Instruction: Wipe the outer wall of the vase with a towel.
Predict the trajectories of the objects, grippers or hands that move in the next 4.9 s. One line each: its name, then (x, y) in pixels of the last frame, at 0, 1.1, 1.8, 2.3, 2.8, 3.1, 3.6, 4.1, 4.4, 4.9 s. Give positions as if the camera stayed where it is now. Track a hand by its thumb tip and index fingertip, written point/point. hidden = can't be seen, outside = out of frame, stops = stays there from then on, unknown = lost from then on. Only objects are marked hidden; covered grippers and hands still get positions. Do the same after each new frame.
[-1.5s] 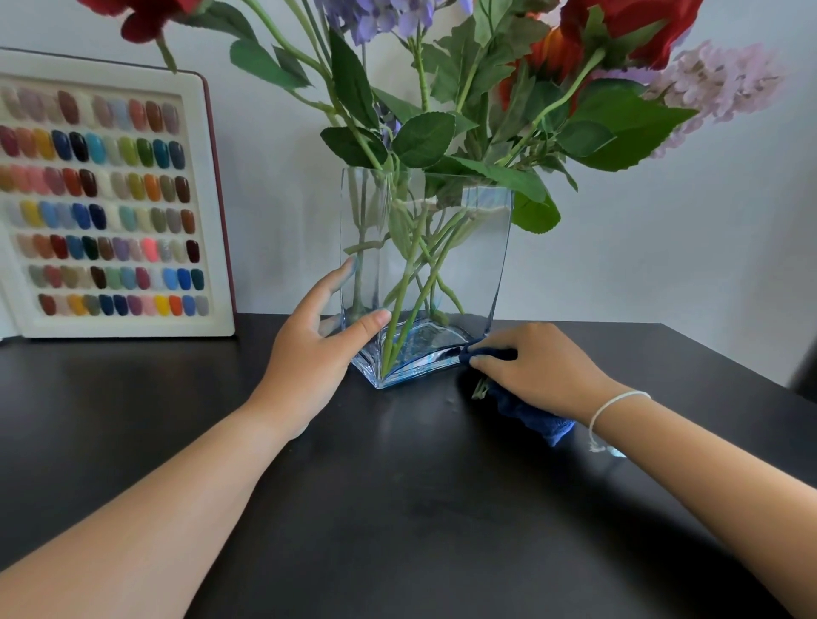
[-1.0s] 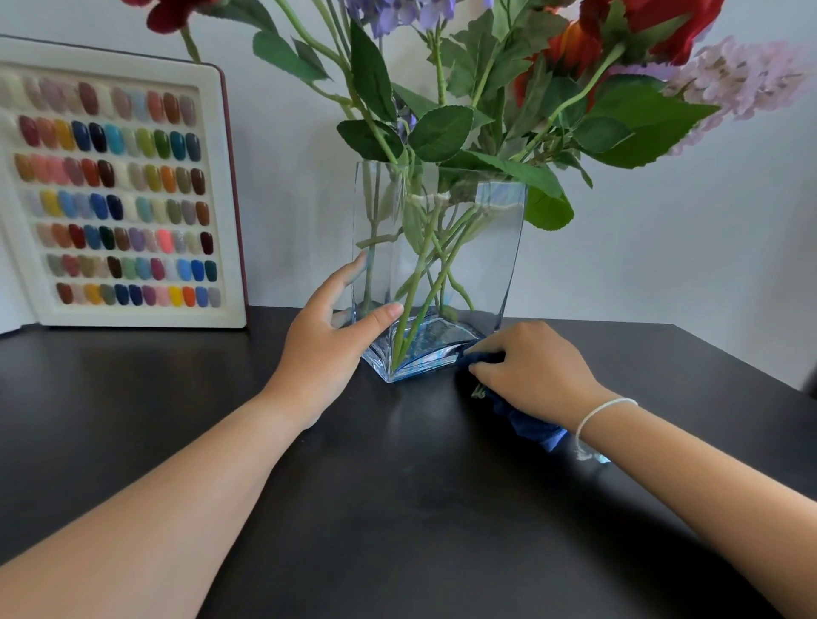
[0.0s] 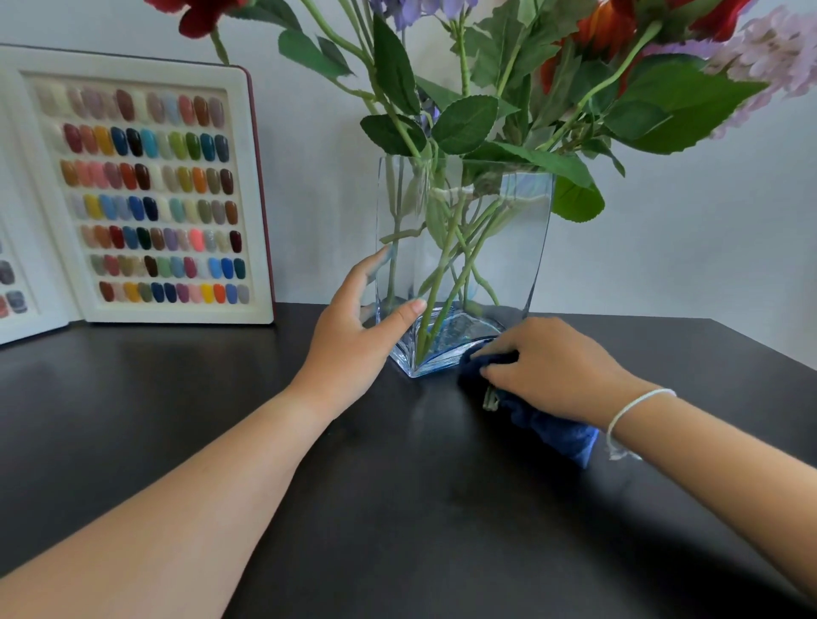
blue towel: (534, 416) (523, 416) (500, 396) (504, 418) (492, 358) (476, 399) (485, 422) (489, 427) (531, 413) (525, 411)
left hand: (429, 297)/(404, 240) (432, 300)/(408, 237) (420, 292)/(399, 241) (422, 291)/(401, 238) (408, 287)/(404, 242) (408, 289)/(403, 241) (414, 290)/(406, 239) (425, 292)/(405, 240) (438, 313)/(400, 238) (436, 310)/(403, 237)
right hand: (486, 364)/(473, 368) (471, 341)/(444, 342) (480, 341)/(450, 320) (467, 364)/(442, 368) (483, 286)/(458, 263) (453, 333)/(429, 319) (439, 367)/(412, 360) (423, 369)/(409, 360) (475, 356)/(476, 367) (474, 344)/(475, 355)

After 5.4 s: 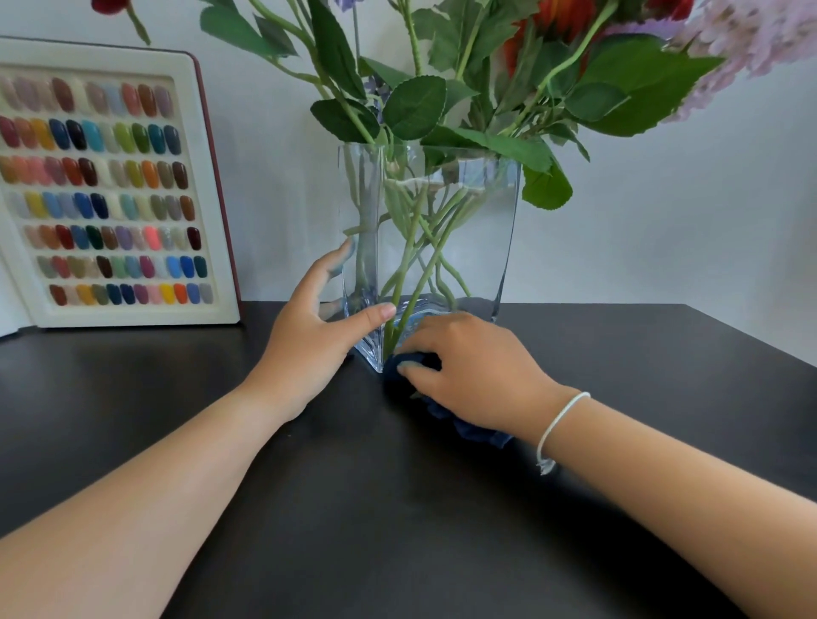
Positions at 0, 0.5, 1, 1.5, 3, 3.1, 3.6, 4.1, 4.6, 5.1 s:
blue towel: (449, 419) (536, 250) (505, 358) (509, 262) (395, 392) (409, 394) (522, 371) (647, 316) (636, 346) (636, 346)
left hand: (400, 304)/(361, 229) (386, 298)/(359, 234) (389, 300)/(361, 236) (381, 293)/(360, 236) (361, 281)/(353, 231) (364, 280)/(356, 231) (383, 294)/(361, 232) (400, 305)/(361, 227) (391, 301)/(354, 229) (380, 296)/(350, 231)
right hand: (397, 348)/(389, 349) (561, 194)/(546, 189) (481, 319)/(470, 308) (534, 229)/(524, 236) (382, 360)/(358, 353) (389, 359)/(371, 356) (483, 331)/(468, 334) (599, 261)/(589, 277) (513, 256)/(516, 241) (477, 264)/(490, 241)

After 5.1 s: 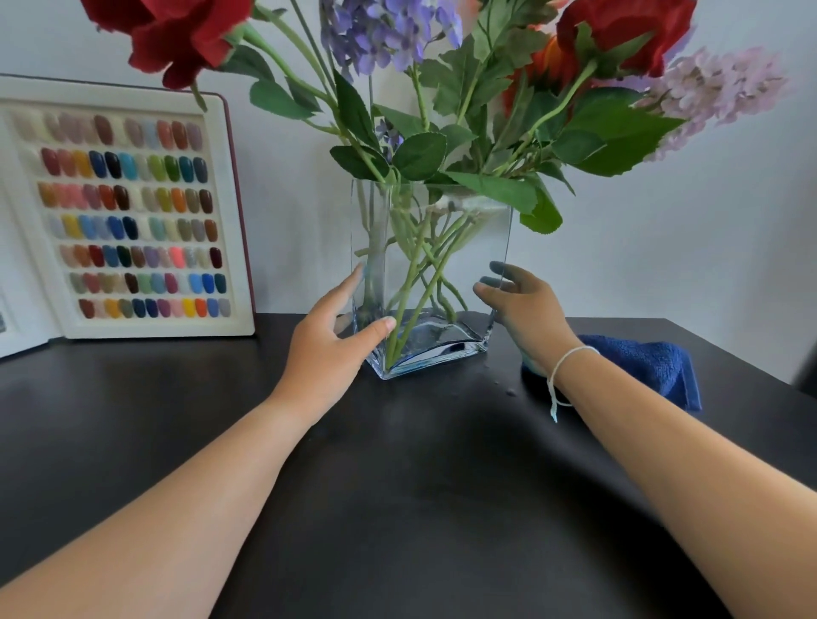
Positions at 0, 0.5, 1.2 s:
left hand: (390, 315)/(363, 255) (367, 309)/(354, 269) (359, 303)/(349, 268)
right hand: (477, 284)/(488, 262) (470, 286)/(496, 263) (476, 304)/(488, 264)

